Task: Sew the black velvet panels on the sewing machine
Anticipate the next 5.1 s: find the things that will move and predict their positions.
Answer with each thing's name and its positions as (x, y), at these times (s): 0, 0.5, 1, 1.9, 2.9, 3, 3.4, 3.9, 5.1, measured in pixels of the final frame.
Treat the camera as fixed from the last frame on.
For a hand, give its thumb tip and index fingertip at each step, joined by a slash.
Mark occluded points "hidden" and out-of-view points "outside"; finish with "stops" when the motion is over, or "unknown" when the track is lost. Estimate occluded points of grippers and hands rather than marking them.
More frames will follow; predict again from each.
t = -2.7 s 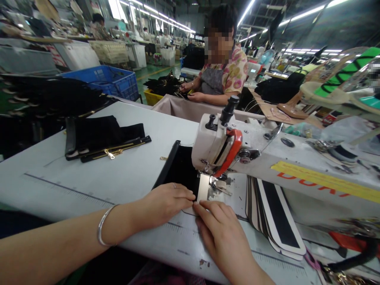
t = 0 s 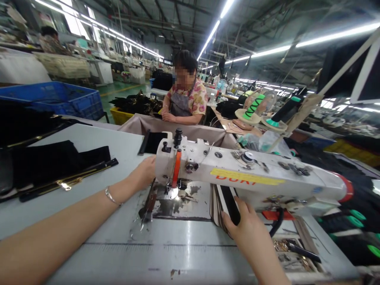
beige rounded strip: (230, 204) (251, 205) (175, 243) (160, 246) (159, 243) (158, 247) (160, 245) (165, 248) (166, 245)
black velvet zipper panel: (40, 162) (40, 162) (40, 162) (40, 162) (91, 168) (121, 215) (124, 231) (134, 253) (141, 243)
right hand: (228, 212)/(236, 200) (263, 224)/(260, 214) (193, 260)/(189, 240) (179, 257)/(178, 232) (175, 217)/(166, 205) (177, 215)/(166, 205) (176, 215)/(167, 205) (177, 214)/(169, 197) (178, 214)/(170, 199)

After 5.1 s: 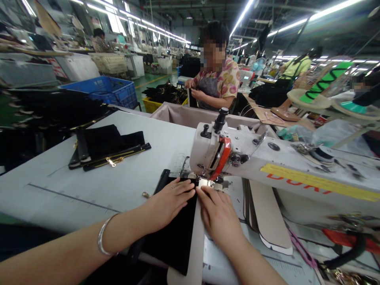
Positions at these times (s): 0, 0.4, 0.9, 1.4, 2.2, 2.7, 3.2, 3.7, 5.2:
beige rounded strip: (196, 235) (199, 223) (199, 202) (200, 187) (198, 180) (197, 179) hidden hidden hidden
black velvet zipper panel: (171, 226) (176, 205) (178, 186) (180, 167) (183, 155) (179, 155) (180, 151) hidden hidden
beige rounded strip: (271, 214) (271, 214) (271, 214) (271, 214) (271, 214) (271, 214) (269, 201) (266, 208) (214, 256)
left hand: (186, 206)/(197, 197) (183, 258)/(200, 230) (180, 224)/(194, 222) (186, 199)/(194, 200) (192, 179)/(197, 183) (190, 179)/(195, 182) (192, 176)/(196, 176) (183, 177)/(187, 169) (211, 238)/(208, 218)
right hand: (206, 206)/(198, 189) (206, 206)/(199, 189) (206, 205)/(198, 190) (206, 206)/(198, 189) (204, 202)/(199, 184) (203, 203)/(198, 185) (250, 212)/(254, 201) (270, 215)/(267, 213) unknown

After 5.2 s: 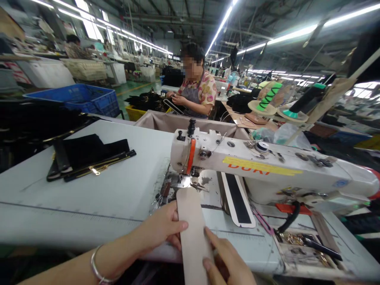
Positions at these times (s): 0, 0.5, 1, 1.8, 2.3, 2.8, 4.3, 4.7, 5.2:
beige rounded strip: (194, 236) (176, 228) (174, 227) (174, 220) (175, 222) (174, 226) (182, 227) (182, 222) (181, 206)
black velvet zipper panel: (80, 150) (80, 150) (80, 150) (74, 146) (124, 173) (136, 212) (157, 218) (159, 208) (160, 191)
left hand: (192, 223)/(191, 210) (175, 199)/(181, 186) (176, 198)/(183, 185) (95, 158)/(103, 156) (111, 194)/(127, 183) (159, 177)/(156, 177) (177, 192)/(182, 187) (171, 239)/(183, 223) (164, 233)/(176, 229)

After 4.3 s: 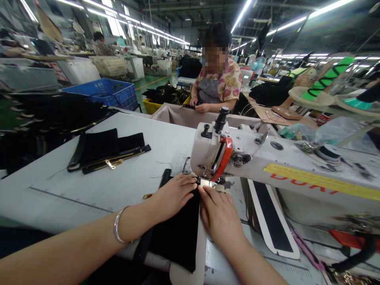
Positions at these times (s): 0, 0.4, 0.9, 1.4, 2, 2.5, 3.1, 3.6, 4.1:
beige rounded strip: (200, 239) (200, 235) (200, 214) (202, 191) (199, 182) (198, 180) (202, 179) (200, 151) hidden
black velvet zipper panel: (172, 226) (175, 216) (176, 194) (180, 172) (182, 156) (182, 155) (179, 155) (177, 145) hidden
left hand: (194, 195)/(199, 189) (188, 254)/(201, 235) (179, 243)/(193, 241) (186, 209)/(196, 209) (194, 182)/(200, 185) (193, 179)/(199, 184) (195, 185)/(197, 187) (191, 169)/(194, 167) (190, 183)/(197, 175)

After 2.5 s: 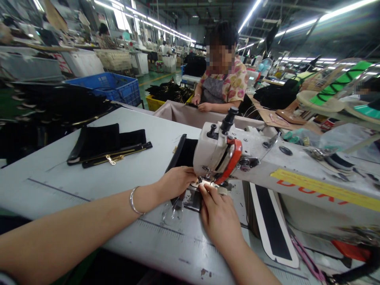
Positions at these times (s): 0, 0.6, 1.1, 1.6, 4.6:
beige rounded strip: (199, 180) (203, 179) (202, 151) hidden hidden
black velvet zipper panel: (184, 154) (186, 156) (185, 145) hidden hidden
beige rounded strip: (273, 221) (273, 221) (271, 218) (269, 215) (196, 241)
left hand: (194, 179)/(200, 184) (195, 186)/(197, 187) (191, 169)/(194, 167) (191, 183)/(198, 175) (188, 225)/(179, 238)

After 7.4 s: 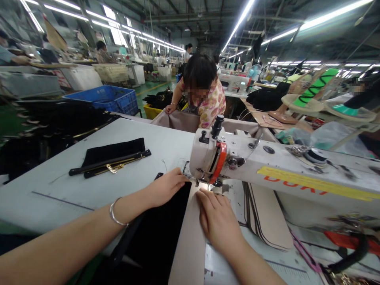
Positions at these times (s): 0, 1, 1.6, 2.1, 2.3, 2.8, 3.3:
beige rounded strip: (191, 241) (200, 244) (198, 241) (198, 235) (199, 228) (199, 212) (199, 195)
black velvet zipper panel: (156, 231) (170, 230) (170, 232) (175, 219) (177, 208) (178, 190) (180, 173)
left hand: (183, 182)/(189, 183) (192, 184)/(196, 184) (195, 200)/(199, 194) (187, 230)/(198, 218) (188, 240)/(197, 225) (179, 232)/(193, 232) (185, 210)/(195, 209)

